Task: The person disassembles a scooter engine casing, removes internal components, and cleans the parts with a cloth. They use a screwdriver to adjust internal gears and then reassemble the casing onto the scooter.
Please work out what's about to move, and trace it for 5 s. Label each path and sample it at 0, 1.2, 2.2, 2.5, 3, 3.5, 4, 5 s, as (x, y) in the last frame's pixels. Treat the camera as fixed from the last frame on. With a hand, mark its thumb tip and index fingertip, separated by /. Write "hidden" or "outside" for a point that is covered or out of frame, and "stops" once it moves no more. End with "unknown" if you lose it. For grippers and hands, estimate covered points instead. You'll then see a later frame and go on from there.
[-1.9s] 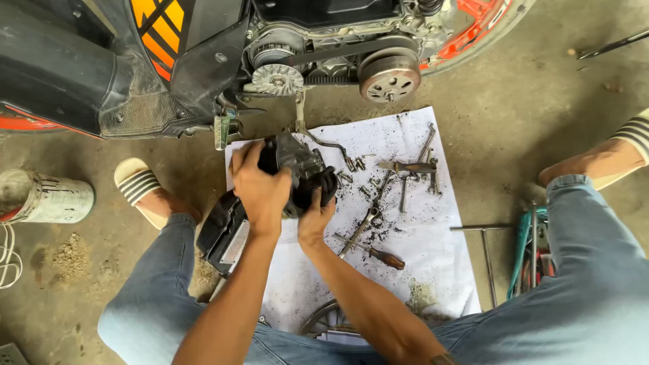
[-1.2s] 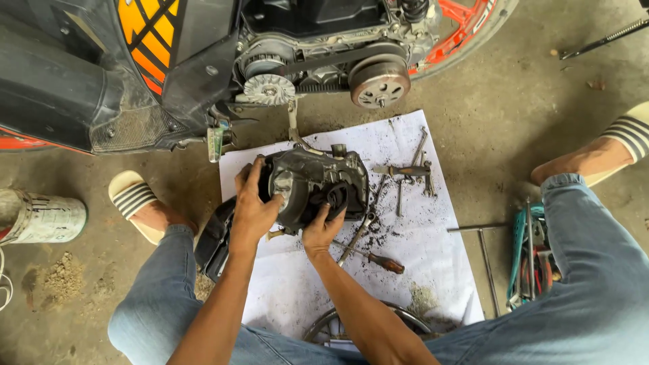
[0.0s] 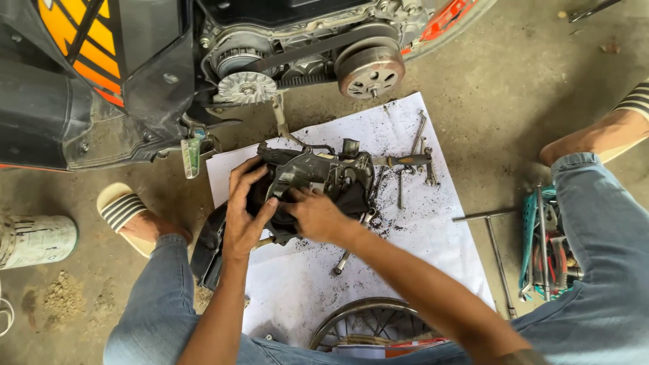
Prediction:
black cleaning cloth: (347, 200) (390, 196) (431, 187) (437, 191) (429, 188) (416, 187) (424, 187) (404, 185)
left hand: (279, 200)/(269, 167) (279, 197)/(263, 163) (293, 193)/(282, 157) (295, 198)/(286, 160) (293, 191)/(283, 154) (300, 193)/(290, 153) (304, 192)/(294, 152) (300, 186)/(286, 150)
right hand: (299, 219)/(283, 206) (391, 186)/(389, 196) (373, 216)/(370, 207) (387, 203)/(387, 201) (383, 195)/(375, 179) (359, 172)/(364, 172) (359, 189)/(358, 181) (348, 191)/(348, 186)

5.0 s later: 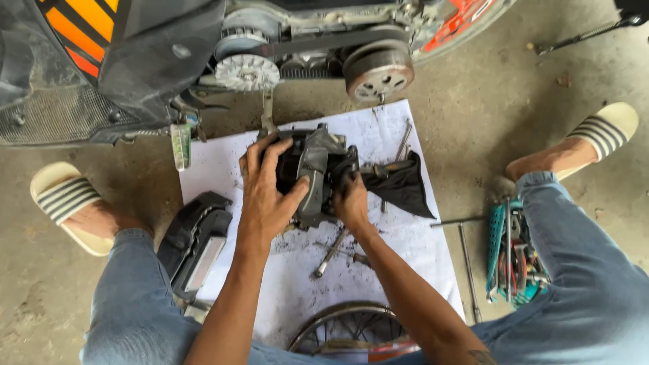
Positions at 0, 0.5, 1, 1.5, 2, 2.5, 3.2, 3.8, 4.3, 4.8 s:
black and grey engine casing cover: (312, 174) (309, 175) (300, 182) (304, 187) (301, 186) (312, 185) (326, 205) (352, 221) (329, 211) (354, 191)
black cleaning cloth: (396, 186) (387, 174) (395, 186) (393, 186) (396, 185) (404, 180) (427, 208) stops
left hand: (308, 183)/(295, 142) (294, 182)/(281, 143) (262, 192)/(252, 155) (266, 198)/(260, 161) (261, 196)/(253, 160) (288, 200)/(271, 160) (313, 198)/(327, 178) (290, 197)/(295, 181) (363, 210)/(333, 214) (371, 172)/(348, 186)
right hand: (338, 188)/(338, 184) (407, 184)/(406, 177) (346, 207)/(351, 200) (341, 171)/(340, 187) (330, 185)/(330, 205) (390, 170)/(399, 192) (345, 203)/(347, 207) (404, 179)/(400, 203) (398, 163)/(396, 165) (409, 186)/(400, 194)

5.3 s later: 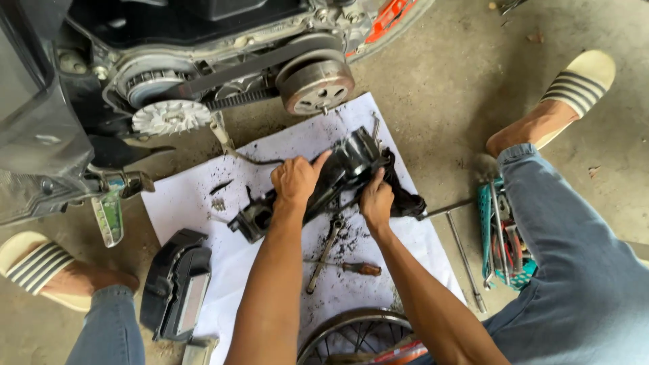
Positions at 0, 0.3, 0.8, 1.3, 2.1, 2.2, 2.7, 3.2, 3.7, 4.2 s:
black and grey engine casing cover: (314, 186) (314, 181) (310, 181) (311, 177) (301, 197) (298, 201) (289, 199) (271, 220) (217, 248) (206, 250)
left hand: (329, 154)/(303, 170) (328, 146)/(306, 168) (326, 145)/(303, 164) (326, 143)/(306, 162) (249, 218)/(267, 237) (244, 222)/(264, 238) (246, 235)/(268, 238) (257, 210)/(238, 218) (159, 214)/(177, 230) (133, 227)/(157, 262)
right hand: (381, 171)/(363, 196) (378, 165)/(374, 168) (374, 162)/(373, 171) (379, 161)/(376, 164) (300, 258)/(334, 235) (295, 262)/(338, 252) (308, 249)/(316, 255) (296, 252)/(308, 254) (250, 304)/(229, 193) (245, 271)/(213, 215)

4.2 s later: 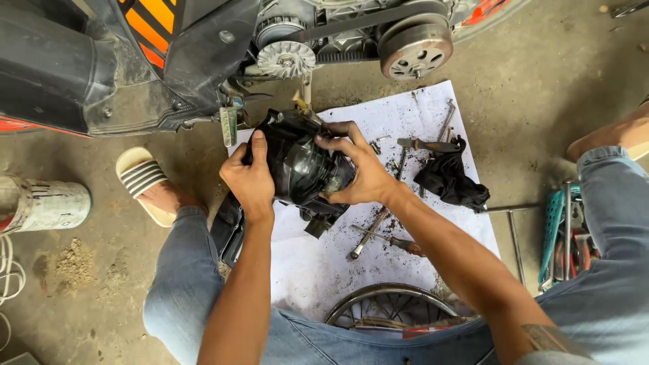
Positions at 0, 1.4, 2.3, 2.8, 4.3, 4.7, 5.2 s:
black and grey engine casing cover: (301, 167) (305, 168) (305, 167) (311, 168) (310, 185) (320, 182) (323, 185)
left hand: (259, 130)/(264, 166) (264, 131)/(270, 160) (267, 131)/(272, 160) (283, 130)/(278, 159) (334, 148)/(329, 143) (347, 151)/(344, 145) (353, 138)/(345, 136)
right hand: (322, 198)/(315, 140) (329, 215)/(348, 197) (328, 208)/(347, 183) (376, 212)/(381, 223) (343, 166)/(348, 159) (394, 104)/(394, 131) (358, 207)/(363, 200)

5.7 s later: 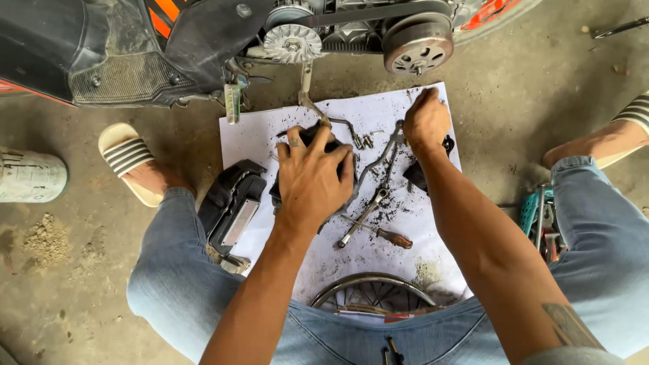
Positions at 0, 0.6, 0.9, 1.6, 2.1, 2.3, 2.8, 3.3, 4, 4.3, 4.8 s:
black and grey engine casing cover: (312, 172) (317, 170) (334, 166) (363, 181) (351, 169) (358, 168) (351, 170) (341, 156) (300, 173) (289, 166) (323, 166)
left hand: (348, 156)/(346, 152) (346, 118)/(329, 118) (370, 138)/(352, 128) (409, 196)/(395, 176) (409, 160)/(389, 141) (429, 161)/(396, 135) (371, 166)/(355, 147) (366, 146)/(367, 123) (313, 173)/(316, 151) (291, 137)/(299, 126) (359, 123)/(331, 145)
right hand: (417, 95)/(420, 104) (366, 188)/(375, 194) (382, 185)/(382, 199) (443, 84)/(441, 100) (438, 174)/(432, 174) (442, 121)/(449, 135) (414, 71)/(419, 89) (390, 209)/(394, 193) (393, 84)/(400, 99) (358, 97)/(348, 119) (328, 215)/(364, 152)

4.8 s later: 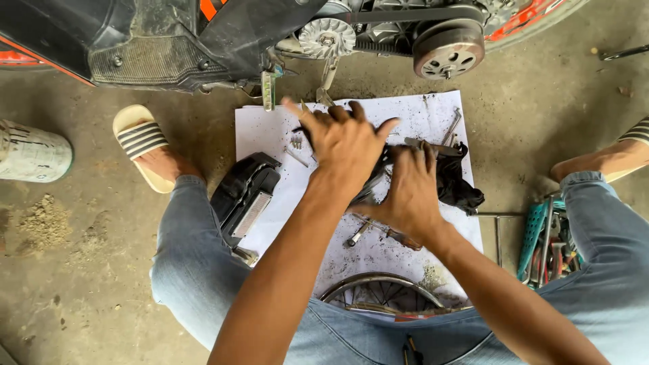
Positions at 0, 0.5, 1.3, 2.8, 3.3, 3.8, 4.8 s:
black and grey engine casing cover: (350, 162) (363, 139) (347, 144) (359, 147) (357, 144) (366, 142) (360, 140)
left hand: (393, 121)/(360, 141) (374, 162)/(356, 96) (392, 180)/(384, 132) (404, 173)/(398, 138) (394, 171)/(382, 132) (397, 149)/(387, 118) (427, 149)/(416, 119)
right hand: (351, 211)/(389, 150) (394, 175)/(391, 101) (357, 79)/(354, 83) (333, 88)/(326, 84) (360, 85)/(355, 83) (390, 186)/(383, 191) (335, 169)/(338, 168)

